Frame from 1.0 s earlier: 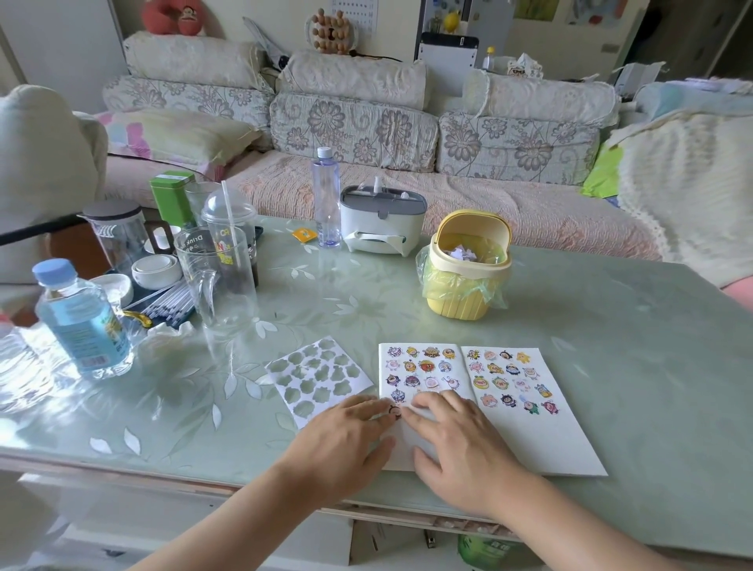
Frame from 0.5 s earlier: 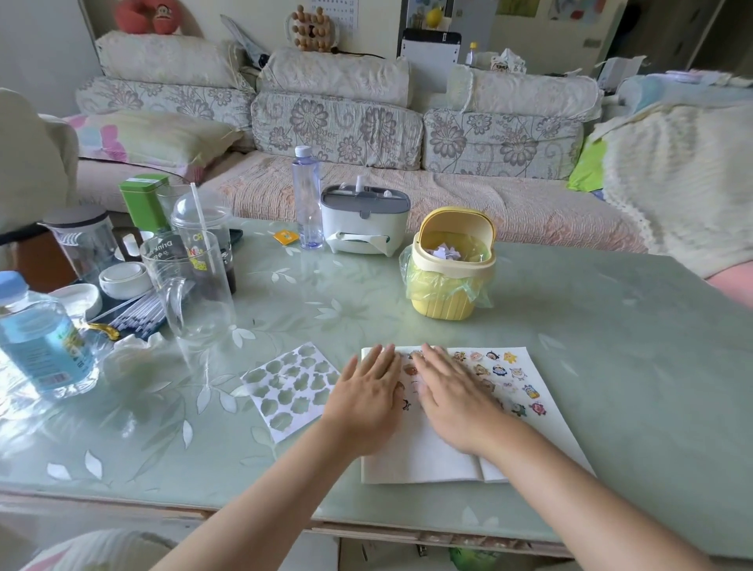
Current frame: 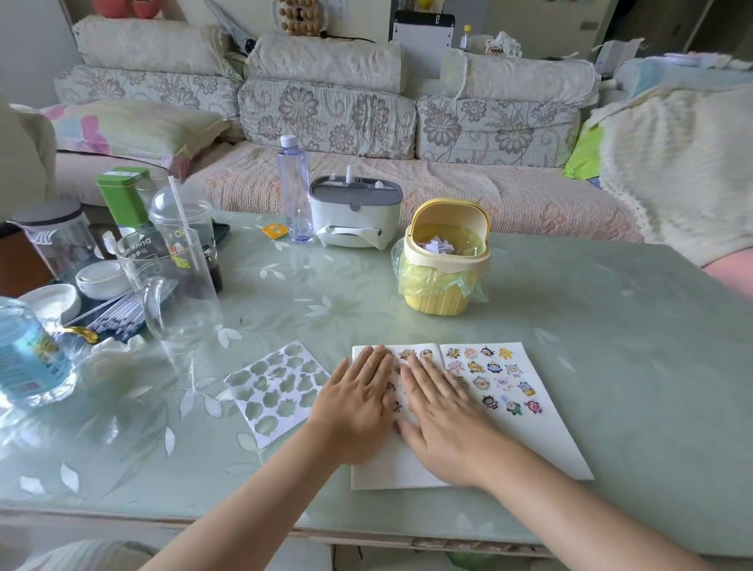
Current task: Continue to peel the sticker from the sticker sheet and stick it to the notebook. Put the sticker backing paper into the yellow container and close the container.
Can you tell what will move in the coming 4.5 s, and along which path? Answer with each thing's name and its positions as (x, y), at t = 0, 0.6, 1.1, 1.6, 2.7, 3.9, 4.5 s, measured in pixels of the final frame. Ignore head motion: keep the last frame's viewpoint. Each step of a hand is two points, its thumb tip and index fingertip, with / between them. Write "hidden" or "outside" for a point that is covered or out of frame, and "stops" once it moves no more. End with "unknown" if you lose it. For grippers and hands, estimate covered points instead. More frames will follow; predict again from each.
white sticker backing sheet: (277, 391) (277, 391) (270, 395) (290, 367) (435, 318) (443, 305) (445, 297)
left hand: (388, 390)/(390, 346) (366, 367)/(365, 328) (286, 420)/(282, 378) (295, 375)/(294, 386) (428, 320)/(428, 298) (430, 310)/(438, 309) (429, 301)/(440, 305)
right hand: (401, 413)/(405, 358) (391, 404)/(378, 367) (319, 398)/(305, 357) (328, 358)/(321, 354) (432, 332)/(426, 310) (438, 312)/(425, 296) (437, 308)/(436, 305)

